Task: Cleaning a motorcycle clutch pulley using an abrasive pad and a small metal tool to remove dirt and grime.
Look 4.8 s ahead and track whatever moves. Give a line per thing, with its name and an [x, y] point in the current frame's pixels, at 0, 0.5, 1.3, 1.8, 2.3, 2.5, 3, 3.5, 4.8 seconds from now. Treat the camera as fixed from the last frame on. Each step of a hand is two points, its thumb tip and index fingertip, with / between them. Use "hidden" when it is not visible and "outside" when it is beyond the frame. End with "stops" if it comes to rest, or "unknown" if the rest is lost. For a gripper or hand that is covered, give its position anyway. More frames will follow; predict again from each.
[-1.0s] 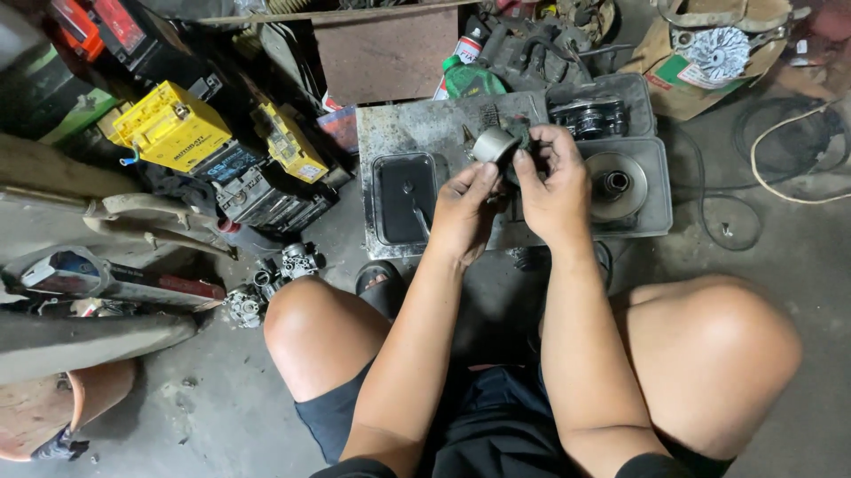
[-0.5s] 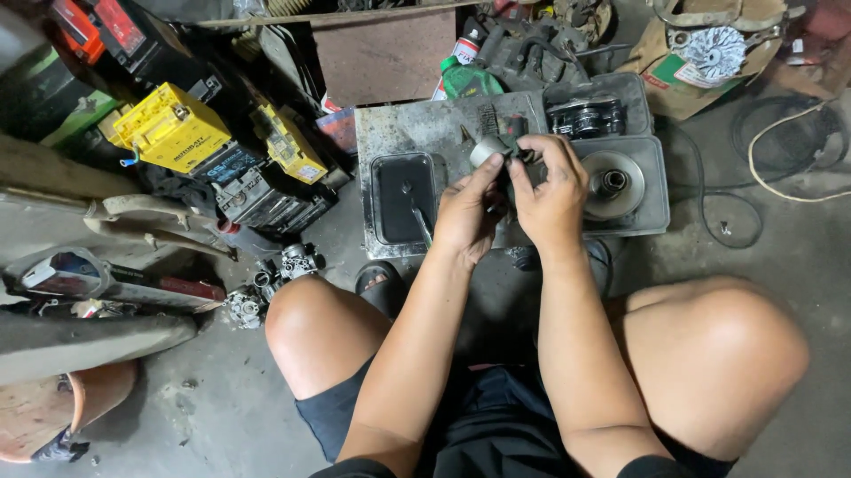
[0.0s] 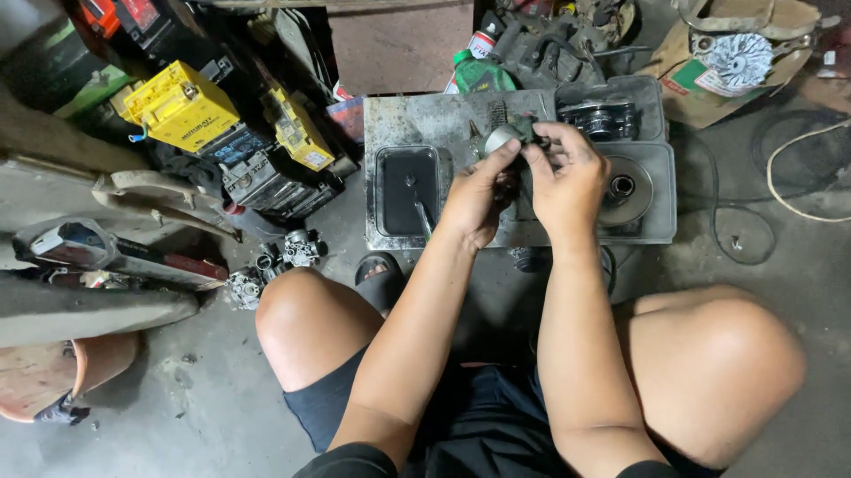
silver cylindrical pulley collar: [503, 141] [537, 100] [544, 88] [552, 97] [543, 91] [542, 90] [523, 98] [516, 110] [508, 138]
dark green abrasive pad: [525, 134] [561, 93] [575, 82] [587, 90] [576, 82] [576, 79] [542, 79] [529, 99] [518, 127]
left hand: [518, 145]/[512, 167] [553, 102]/[545, 128] [570, 92]/[559, 119] [575, 97]/[563, 125] [573, 87]/[557, 119] [575, 84]/[557, 120] [545, 99]/[514, 105] [533, 127]/[497, 87] [527, 160]/[500, 108]
right hand: [530, 146]/[537, 128] [561, 102]/[567, 97] [575, 96]/[578, 87] [576, 104]/[583, 96] [569, 96]/[582, 84] [573, 82]/[578, 69] [555, 89]/[553, 71] [539, 110]/[543, 88] [534, 135]/[528, 120]

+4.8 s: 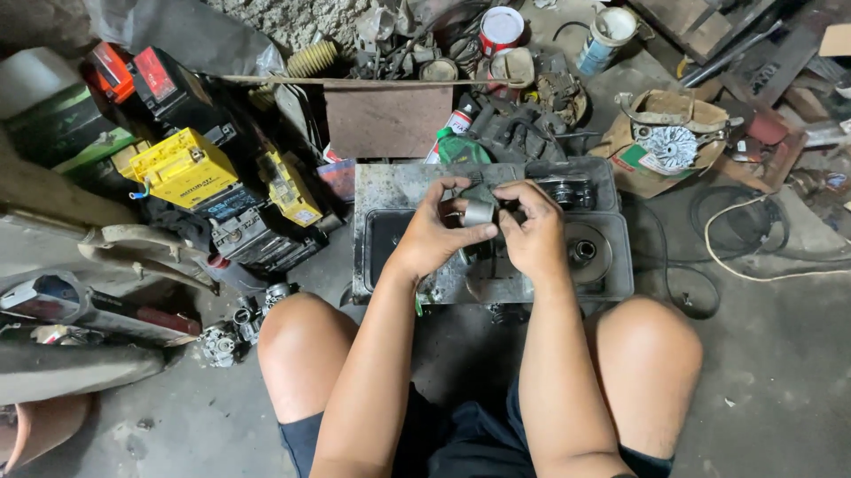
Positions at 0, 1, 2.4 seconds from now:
silver cylindrical pulley collar: [476, 212] [466, 217] [456, 214]
dark green abrasive pad: [484, 203] [473, 209] [474, 242]
right hand: [498, 210]/[493, 198] [486, 216]/[479, 198] [477, 237]/[481, 215]

